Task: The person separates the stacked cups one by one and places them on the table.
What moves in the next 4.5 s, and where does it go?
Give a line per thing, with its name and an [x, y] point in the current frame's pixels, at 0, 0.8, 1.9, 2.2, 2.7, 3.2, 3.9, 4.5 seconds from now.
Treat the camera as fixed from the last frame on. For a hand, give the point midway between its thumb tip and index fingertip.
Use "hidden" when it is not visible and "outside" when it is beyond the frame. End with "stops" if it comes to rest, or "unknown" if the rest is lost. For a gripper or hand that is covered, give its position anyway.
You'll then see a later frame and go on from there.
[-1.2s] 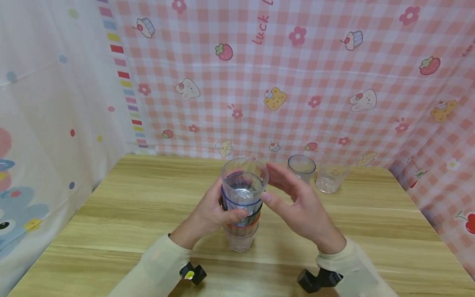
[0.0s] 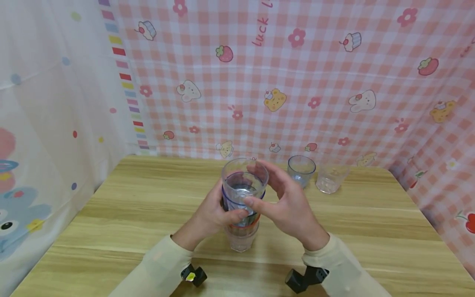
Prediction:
clear plastic cup: [244, 184] [246, 177] [258, 164] [261, 164] [271, 161] [280, 158] [284, 160] [276, 169]
right hand: [249, 178] [252, 173] [264, 158] [267, 157] [277, 153] [283, 151] [286, 152] [277, 164]

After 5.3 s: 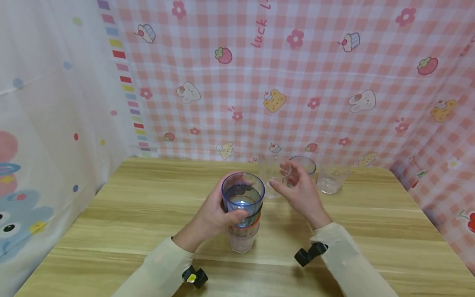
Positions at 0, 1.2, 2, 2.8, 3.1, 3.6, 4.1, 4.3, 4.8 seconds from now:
right hand: [275, 170] [275, 174] [269, 171] [267, 173] [272, 172] [272, 179] [275, 181] [277, 183] [272, 190]

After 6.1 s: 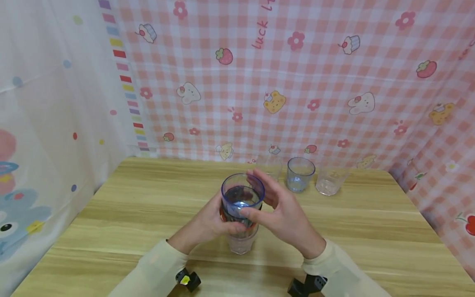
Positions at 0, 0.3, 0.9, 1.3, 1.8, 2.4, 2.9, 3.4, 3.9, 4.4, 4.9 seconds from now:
blue translucent cup: [243, 198] [243, 197] [243, 198] [243, 195] [244, 193] [247, 188] [249, 182] [253, 173] [256, 165] [256, 161] [256, 161]
right hand: [246, 187] [245, 188] [244, 189] [245, 187] [247, 185] [249, 179] [252, 171] [256, 163] [259, 153] [260, 150] [259, 150]

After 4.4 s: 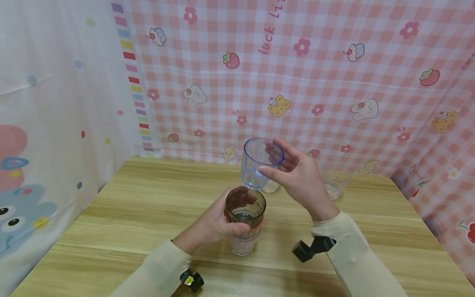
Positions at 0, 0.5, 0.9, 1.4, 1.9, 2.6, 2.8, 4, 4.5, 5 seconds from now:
blue translucent cup: [260, 163] [261, 163] [258, 170] [253, 175] [251, 180] [249, 183] [249, 183] hidden [243, 176] [242, 176]
right hand: [264, 152] [264, 152] [259, 159] [254, 166] [253, 174] [253, 181] [253, 182] unknown

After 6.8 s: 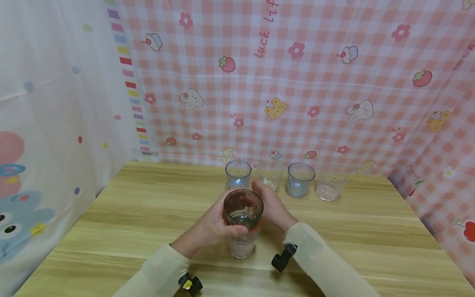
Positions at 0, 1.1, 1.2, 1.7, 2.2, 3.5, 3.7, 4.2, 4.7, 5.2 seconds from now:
dark gray translucent cup: [243, 213] [243, 213] [243, 213] [243, 213] [243, 213] [244, 208] [245, 206] [249, 201] [258, 198] [270, 196]
left hand: [247, 203] [248, 203] [248, 204] [248, 207] [248, 211] [250, 213] [249, 213] stops
right hand: [249, 186] [260, 191] [260, 192] [255, 200] [248, 204] [246, 200] [247, 199] [251, 192] [260, 189] [272, 188]

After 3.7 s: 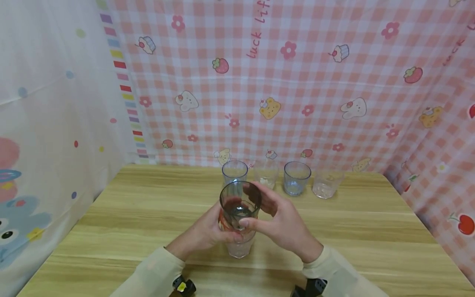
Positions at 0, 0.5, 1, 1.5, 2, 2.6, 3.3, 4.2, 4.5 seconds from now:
dark gray translucent cup: [240, 205] [244, 200] [253, 196] [265, 195] [275, 194] [285, 198] [297, 203] [310, 207] [315, 208]
right hand: [242, 199] [246, 191] [255, 188] [267, 187] [277, 185] [285, 190] [299, 195] [309, 198] [315, 198]

